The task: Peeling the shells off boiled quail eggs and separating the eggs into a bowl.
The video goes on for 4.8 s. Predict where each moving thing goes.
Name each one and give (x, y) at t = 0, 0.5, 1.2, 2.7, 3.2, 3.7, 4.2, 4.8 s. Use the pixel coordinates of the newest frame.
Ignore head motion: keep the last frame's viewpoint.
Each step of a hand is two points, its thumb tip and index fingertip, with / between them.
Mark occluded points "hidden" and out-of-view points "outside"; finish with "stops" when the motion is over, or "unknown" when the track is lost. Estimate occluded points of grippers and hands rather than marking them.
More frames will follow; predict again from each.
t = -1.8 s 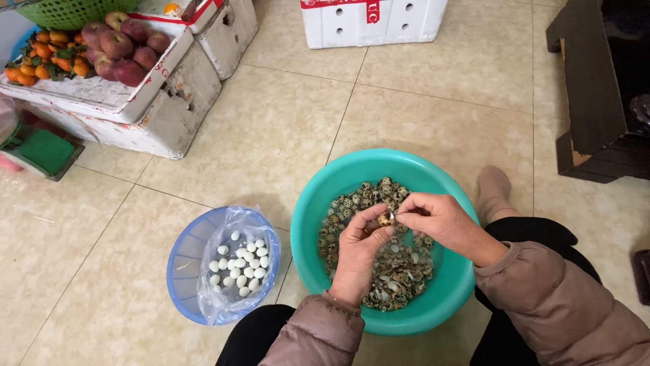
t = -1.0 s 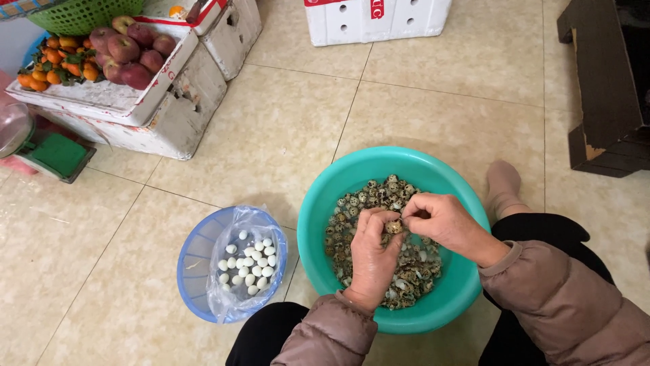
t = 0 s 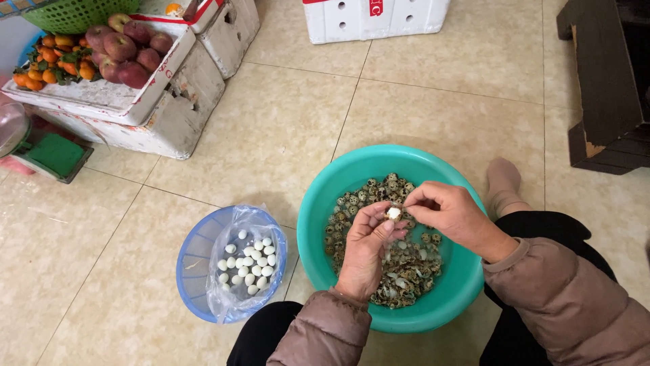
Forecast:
left hand: (391, 219)/(388, 203) (399, 224)/(392, 206) (400, 223)/(393, 206) (397, 224)/(392, 208) (398, 222)/(393, 208) (402, 226)/(396, 210) (403, 228)/(395, 209) (408, 229)/(396, 215)
right hand: (414, 210)/(410, 210) (412, 210)/(409, 217) (410, 222)/(411, 225) (421, 214)/(420, 218) (426, 205)/(427, 213) (415, 219)/(412, 215) (415, 218)/(415, 222) (415, 220)/(417, 225)

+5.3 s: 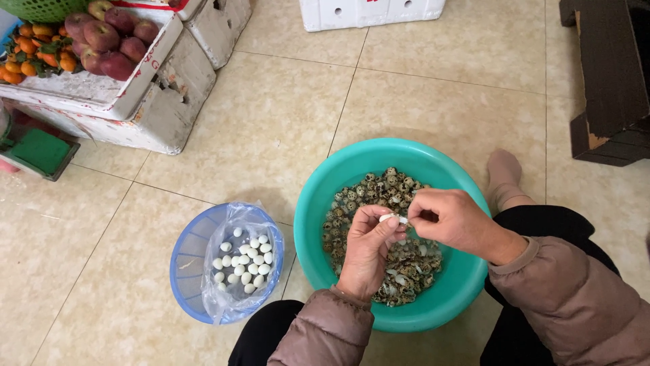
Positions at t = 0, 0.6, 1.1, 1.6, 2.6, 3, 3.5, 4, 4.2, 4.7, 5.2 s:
quail egg: (388, 219) (372, 214) (368, 214) (295, 205) hidden hidden hidden hidden hidden hidden hidden
quail egg: hidden hidden hidden hidden hidden (393, 206) (395, 211) stops
left hand: (392, 219)/(386, 213) (360, 208)/(364, 201) (357, 212)/(364, 198) (288, 197)/(285, 198) (306, 201)/(302, 186) (372, 206)/(365, 199) (402, 218)/(393, 208) (401, 222)/(396, 212) (395, 218)/(393, 212) (392, 212)/(390, 210) (395, 213)/(394, 213)
right hand: (417, 217)/(418, 223) (430, 204)/(430, 211) (447, 197)/(442, 193) (413, 243)/(419, 243) (423, 223)/(425, 216) (395, 212)/(400, 204) (413, 205)/(409, 202) (410, 216)/(407, 218) (409, 213)/(406, 218) (406, 212)/(408, 219) (408, 213)/(416, 222)

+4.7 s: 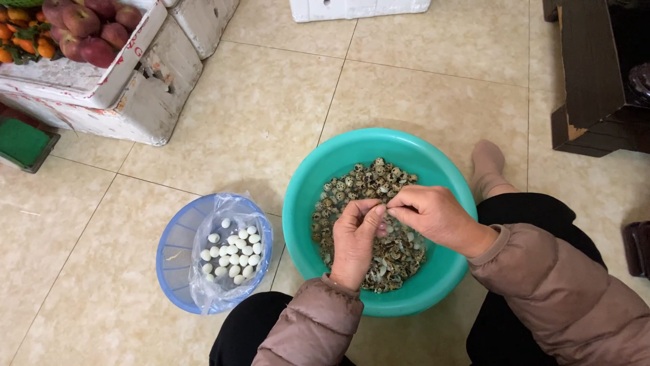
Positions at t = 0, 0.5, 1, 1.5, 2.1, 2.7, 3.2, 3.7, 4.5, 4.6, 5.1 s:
left hand: (380, 207)/(379, 205) (383, 208)/(382, 208) (388, 209)/(386, 198) (378, 206)/(380, 193) (382, 208)/(381, 200) (376, 205)/(381, 194) (382, 210)/(379, 187) (394, 215)/(377, 197) (397, 219)/(383, 202) (397, 219)/(384, 202) (388, 215)/(386, 194)
right hand: (395, 207)/(396, 214) (397, 208)/(404, 218) (401, 205)/(402, 211) (408, 198)/(407, 200) (398, 193)/(402, 209) (402, 207)/(402, 216) (414, 199)/(413, 202) (400, 203)/(396, 208) (401, 202)/(401, 214) (404, 200)/(402, 211) (411, 191)/(416, 201)

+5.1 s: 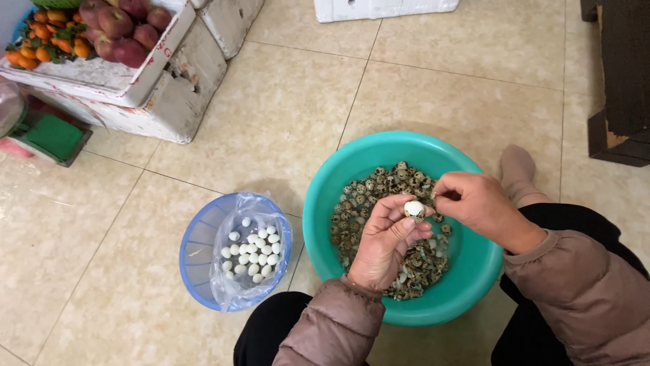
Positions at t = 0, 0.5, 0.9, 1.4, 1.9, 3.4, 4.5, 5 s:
left hand: (412, 219)/(410, 197) (412, 215)/(407, 197) (420, 217)/(405, 201) (415, 215)/(402, 200) (408, 210)/(407, 199) (409, 212)/(406, 202) (401, 208)/(399, 193) (417, 217)/(406, 203)
right hand: (436, 195)/(441, 205) (431, 202)/(426, 209) (430, 203)/(427, 211) (434, 201)/(430, 208) (431, 200)/(423, 201) (443, 189)/(450, 198) (438, 199)/(435, 201) (427, 203)/(425, 209)

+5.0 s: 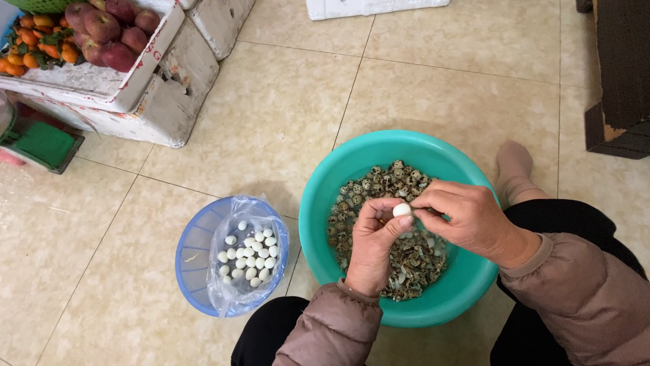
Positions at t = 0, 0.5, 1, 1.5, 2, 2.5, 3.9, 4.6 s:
quail egg: (402, 211) (405, 211) (401, 210) (385, 201) (384, 204) (377, 205) (390, 216) (392, 215)
left hand: (409, 217)/(399, 204) (406, 216)/(400, 198) (401, 213)/(399, 198) (373, 207)/(381, 190) (379, 211)/(378, 193) (370, 213)/(371, 195) (394, 220)/(386, 213) (388, 218)/(384, 204)
right hand: (418, 203)/(416, 210) (427, 199)/(426, 215) (432, 193)/(427, 204) (443, 195)/(439, 194) (457, 179)/(452, 178) (464, 172)/(459, 172) (406, 206)/(401, 211) (410, 205)/(407, 213)

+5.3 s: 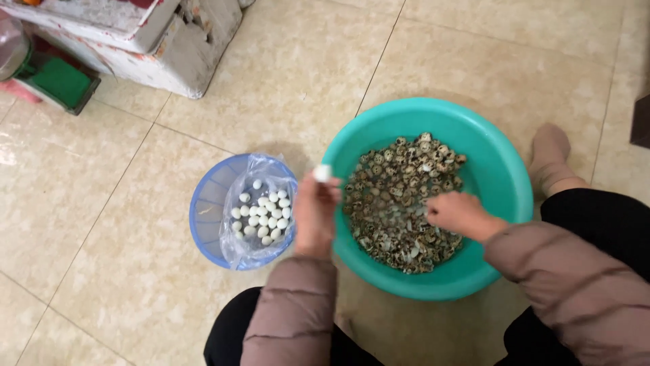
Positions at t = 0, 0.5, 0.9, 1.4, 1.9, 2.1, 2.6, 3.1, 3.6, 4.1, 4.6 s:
quail egg: hidden hidden hidden (428, 188) (433, 197) (436, 202) (429, 196) (428, 190) (435, 190) (437, 191) (431, 188)
left hand: (309, 174)/(318, 169) (292, 197)/(266, 183) (403, 221)/(401, 212) (413, 198)/(407, 179) (440, 210)/(426, 192) (444, 214)/(429, 197) (437, 208)/(428, 188) (437, 202)/(428, 177) (437, 199)/(430, 180) (435, 200)/(432, 181) (434, 198)/(421, 174)
right hand: (432, 210)/(442, 219) (456, 207)/(458, 212) (456, 201)/(456, 205) (431, 195)/(430, 184) (453, 197)/(444, 191) (451, 197)/(444, 199) (446, 190)/(447, 196) (459, 180)/(454, 183) (452, 181)/(446, 183) (458, 174)/(455, 184) (455, 183)/(451, 187)

